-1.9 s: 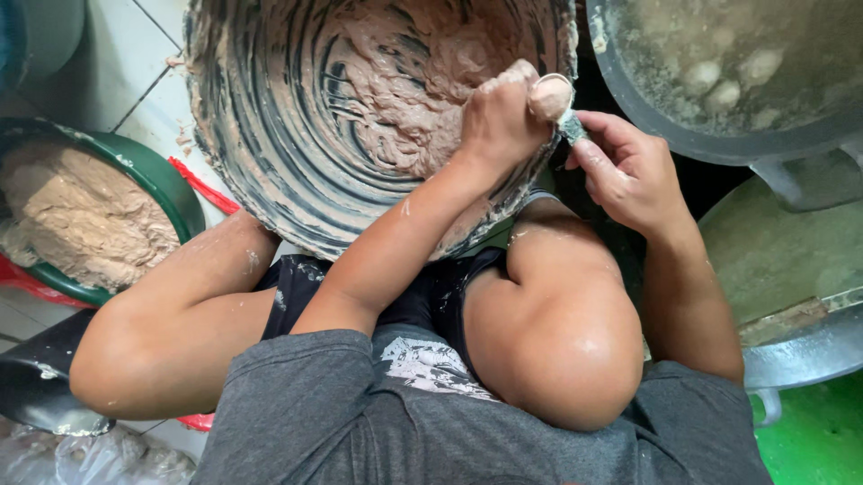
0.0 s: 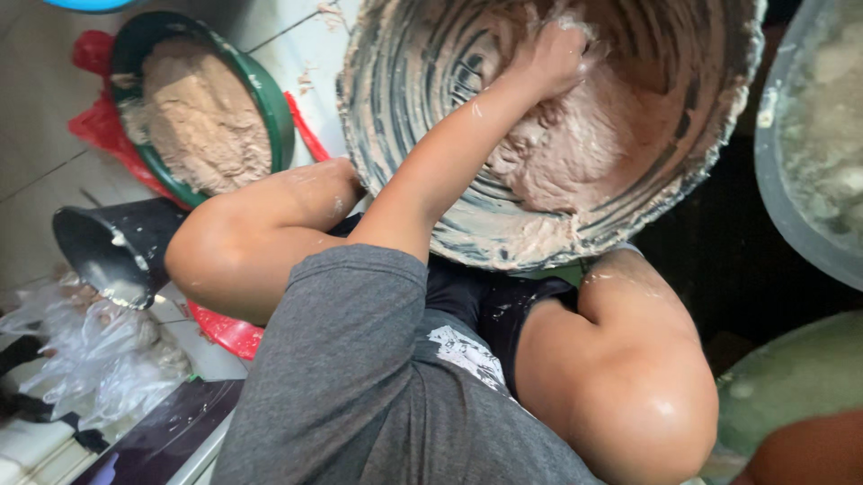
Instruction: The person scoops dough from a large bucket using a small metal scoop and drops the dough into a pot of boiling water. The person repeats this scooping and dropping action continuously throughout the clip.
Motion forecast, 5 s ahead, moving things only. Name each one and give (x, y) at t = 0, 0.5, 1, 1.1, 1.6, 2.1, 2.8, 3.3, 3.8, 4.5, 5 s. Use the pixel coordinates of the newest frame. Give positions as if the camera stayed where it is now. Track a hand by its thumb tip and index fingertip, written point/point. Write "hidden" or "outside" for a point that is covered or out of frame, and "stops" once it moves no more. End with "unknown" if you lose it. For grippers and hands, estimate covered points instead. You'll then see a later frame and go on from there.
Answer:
small metal scoop: hidden hidden hidden outside (676, 186) outside (676, 172) (816, 136) (690, 171) outside (669, 165)
mass of pinkish dough: (573, 128) (570, 126) (553, 125) (552, 124) (563, 118) (554, 123) (554, 124) (550, 120) stops
left hand: (629, 37)/(601, 40) (503, 157)/(483, 165) (642, 171)/(617, 179) (661, 160)/(646, 158) (668, 176)/(659, 165) (632, 149)/(610, 139) (668, 158)/(665, 143) (596, 124)/(567, 112) (669, 160)/(650, 151) (650, 144)/(623, 147) (660, 146)/(652, 135)

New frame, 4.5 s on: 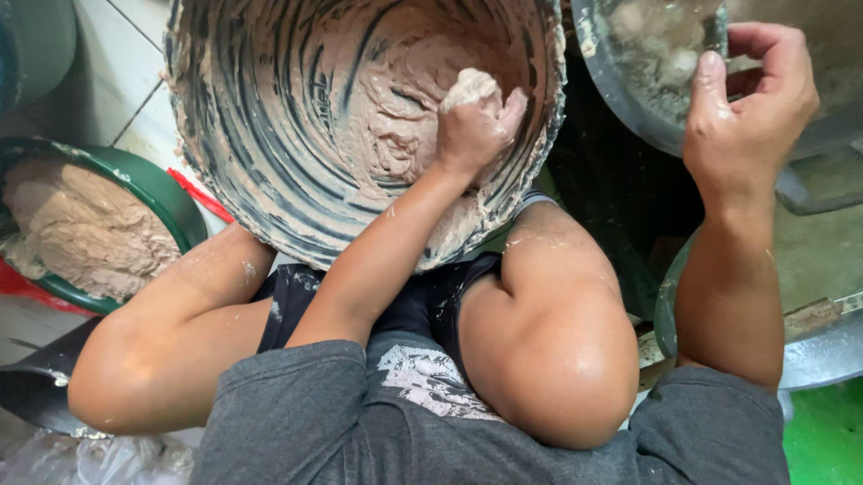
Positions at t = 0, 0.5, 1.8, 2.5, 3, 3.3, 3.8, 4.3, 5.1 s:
small metal scoop: (716, 27) (533, 113) (545, 108) (674, 21) (537, 107) outside (551, 102) (696, 18) (536, 134)
left hand: (519, 95)/(497, 106) (523, 96)/(512, 89) (543, 97)/(525, 90) (526, 86)/(500, 97) (526, 91)/(505, 84) (508, 105)/(484, 113) (536, 94)/(519, 96) unknown
right hand: (693, 73)/(704, 49) (551, 140)/(549, 124) (569, 141)/(571, 114) (661, 75)/(671, 42) (558, 135)/(547, 109) (624, 31)/outside (572, 136)/(567, 112) (696, 73)/(703, 38) (557, 158)/(551, 137)

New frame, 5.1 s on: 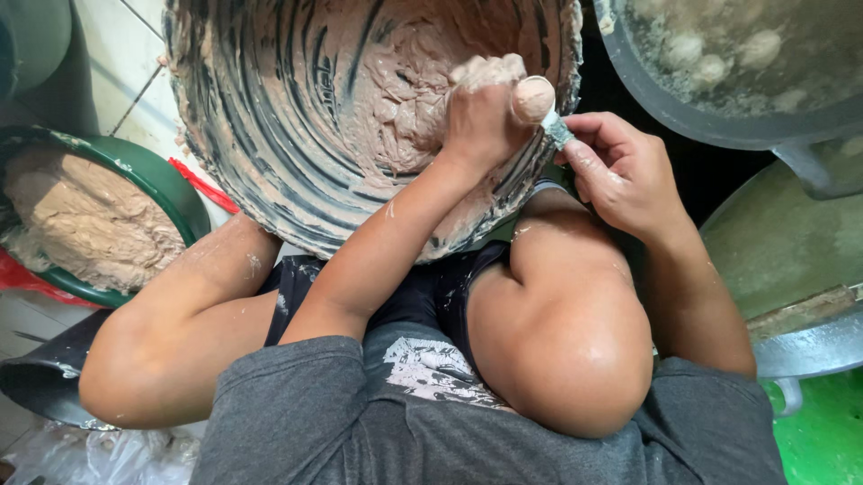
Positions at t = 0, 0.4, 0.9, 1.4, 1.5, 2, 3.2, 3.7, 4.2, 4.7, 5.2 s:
small metal scoop: (547, 117) outside (572, 98) (683, 43) (723, 33) (568, 109) (574, 73) outside (566, 89) (564, 95) (562, 102)
mass of pinkish dough: (418, 101) (435, 93) (421, 92) (428, 97) (423, 99) (431, 93) (424, 94) stops
left hand: (539, 99)/(516, 85) (509, 88)/(485, 86) (558, 92)/(540, 95) (521, 88)/(500, 97) (525, 84)/(503, 95) (559, 86)/(542, 82) (560, 72)/(532, 74) (524, 71)/(506, 67) (558, 72)/(539, 66) (530, 72)/(509, 78) (556, 80)/(536, 76)
right hand: (570, 142)/(564, 121) (705, 32)/(725, 4) (596, 133)/(597, 110) (676, 86)/(691, 59) (686, 83)/(699, 57) (584, 138)/(570, 120) (600, 106)/(602, 78) (699, 10)/outside (583, 119)/(577, 91) outside (584, 130)/(572, 95)

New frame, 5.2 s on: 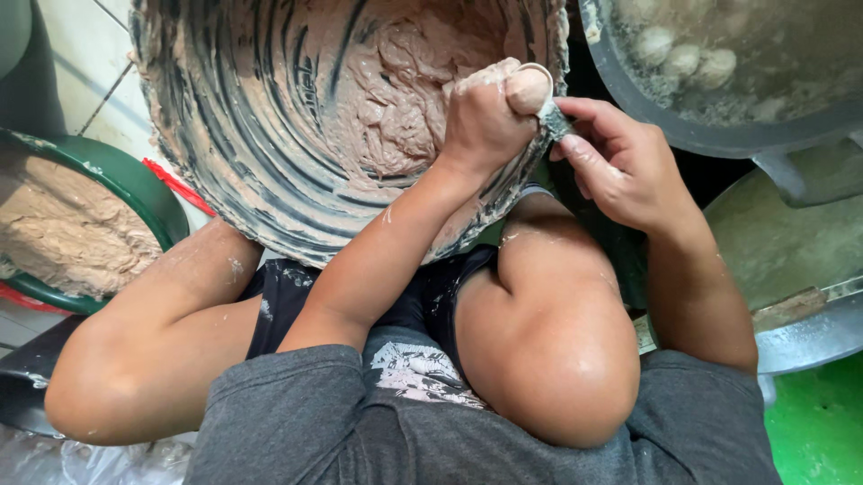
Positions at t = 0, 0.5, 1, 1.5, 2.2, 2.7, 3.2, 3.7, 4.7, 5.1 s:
small metal scoop: (547, 109) outside (569, 89) (631, 35) (557, 114) (700, 8) (559, 112) (765, 48) (573, 125) (752, 67)
mass of pinkish dough: (409, 101) (416, 88) (407, 94) (409, 97) (407, 95) (413, 93) (409, 98) (445, 104) (404, 100) (413, 98)
left hand: (542, 86)/(522, 82) (472, 90)/(449, 97) (543, 82)/(517, 89) (508, 85)/(486, 96) (551, 94)/(533, 84) (509, 82)/(485, 74) (545, 94)/(529, 91) (490, 29)/outside (498, 107)/(459, 95) (498, 109)/(478, 105)
right hand: (570, 137)/(557, 102) outside (597, 128)/(597, 92) (635, 80)/(638, 42) (577, 144)/(563, 118) (697, 36)/(723, 1) (581, 140)/(578, 119) (742, 103)/(749, 79) (598, 147)/(592, 128) (748, 115)/(771, 84)

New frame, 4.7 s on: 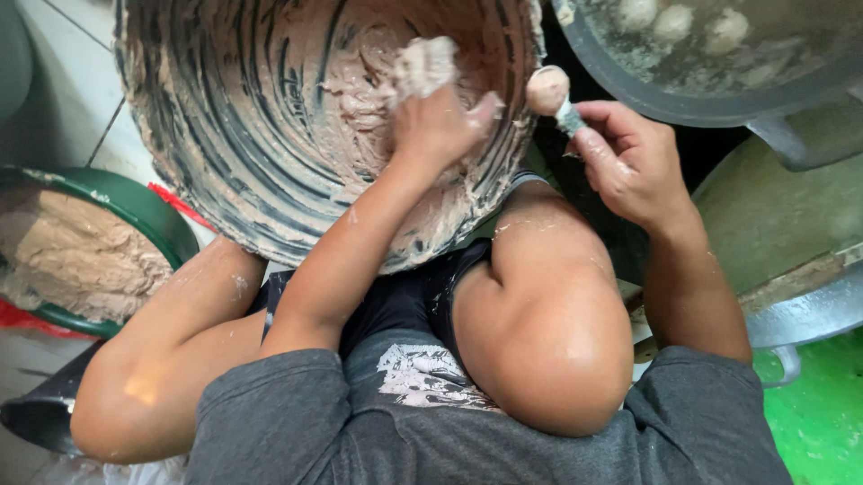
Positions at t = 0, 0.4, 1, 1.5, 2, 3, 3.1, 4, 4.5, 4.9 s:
small metal scoop: (561, 109) (740, 31) (530, 132) (691, 65) (531, 137) (542, 128) (549, 127) (555, 96) (706, 25) (631, 62)
mass of pinkish dough: (391, 101) (400, 98) (395, 98) (394, 101) (393, 97) (398, 98) (397, 96) (405, 95) (415, 95) (399, 113)
left hand: (485, 98)/(446, 90) (486, 100)/(467, 98) (523, 110)/(510, 107) (499, 95)/(480, 102) (523, 105)/(513, 102) (535, 105)/(519, 105) (527, 106)/(507, 105) (531, 167)/(538, 156) (382, 29)/(359, 16) (502, 78)/(486, 87)
right hand: (587, 129)/(580, 111) (741, 81)/(762, 47) (555, 155)/(547, 133) (680, 107)/(691, 79) (555, 160)/(542, 133) (556, 156)/(551, 127) (568, 153)/(560, 129) (543, 135)/(524, 111) (686, 80)/(699, 55) (631, 106)/(635, 82)

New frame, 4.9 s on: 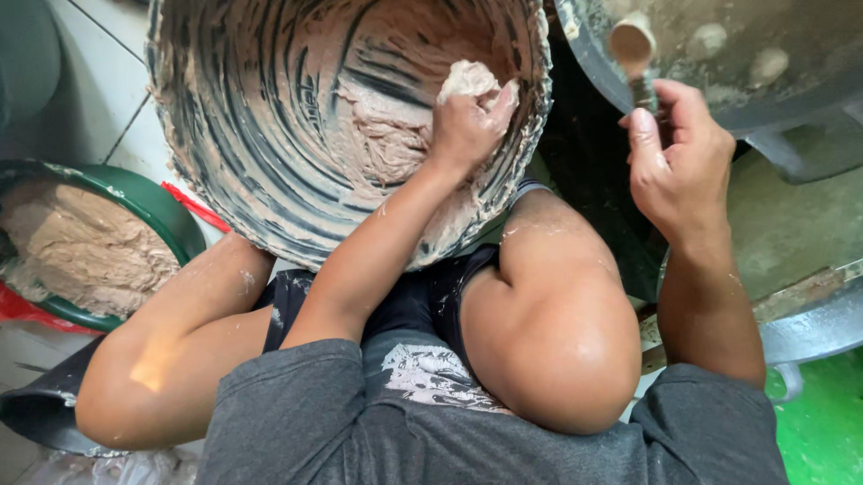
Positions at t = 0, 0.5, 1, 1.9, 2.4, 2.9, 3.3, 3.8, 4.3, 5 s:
small metal scoop: (639, 73) (547, 132) (714, 52) (700, 70) (539, 139) (671, 76) (747, 56) (546, 137) (690, 77) (595, 105)
left hand: (512, 88)/(496, 97) (535, 103)/(522, 101) (514, 99)/(495, 111) (494, 99)/(479, 118) (534, 127)/(523, 119) (484, 123)/(452, 128) (518, 107)/(496, 120) (534, 111)/(519, 109) (515, 99)/(492, 114) (508, 81)/(489, 51)
right hand: (638, 115)/(642, 92) (570, 152)/(557, 133) (693, 93)/(697, 62) (697, 113)/(714, 78) (560, 166)/(554, 134) (666, 115)/(674, 80) (718, 102)/(732, 75) (566, 161)/(560, 147) (680, 114)/(688, 93) (611, 133)/(607, 110)

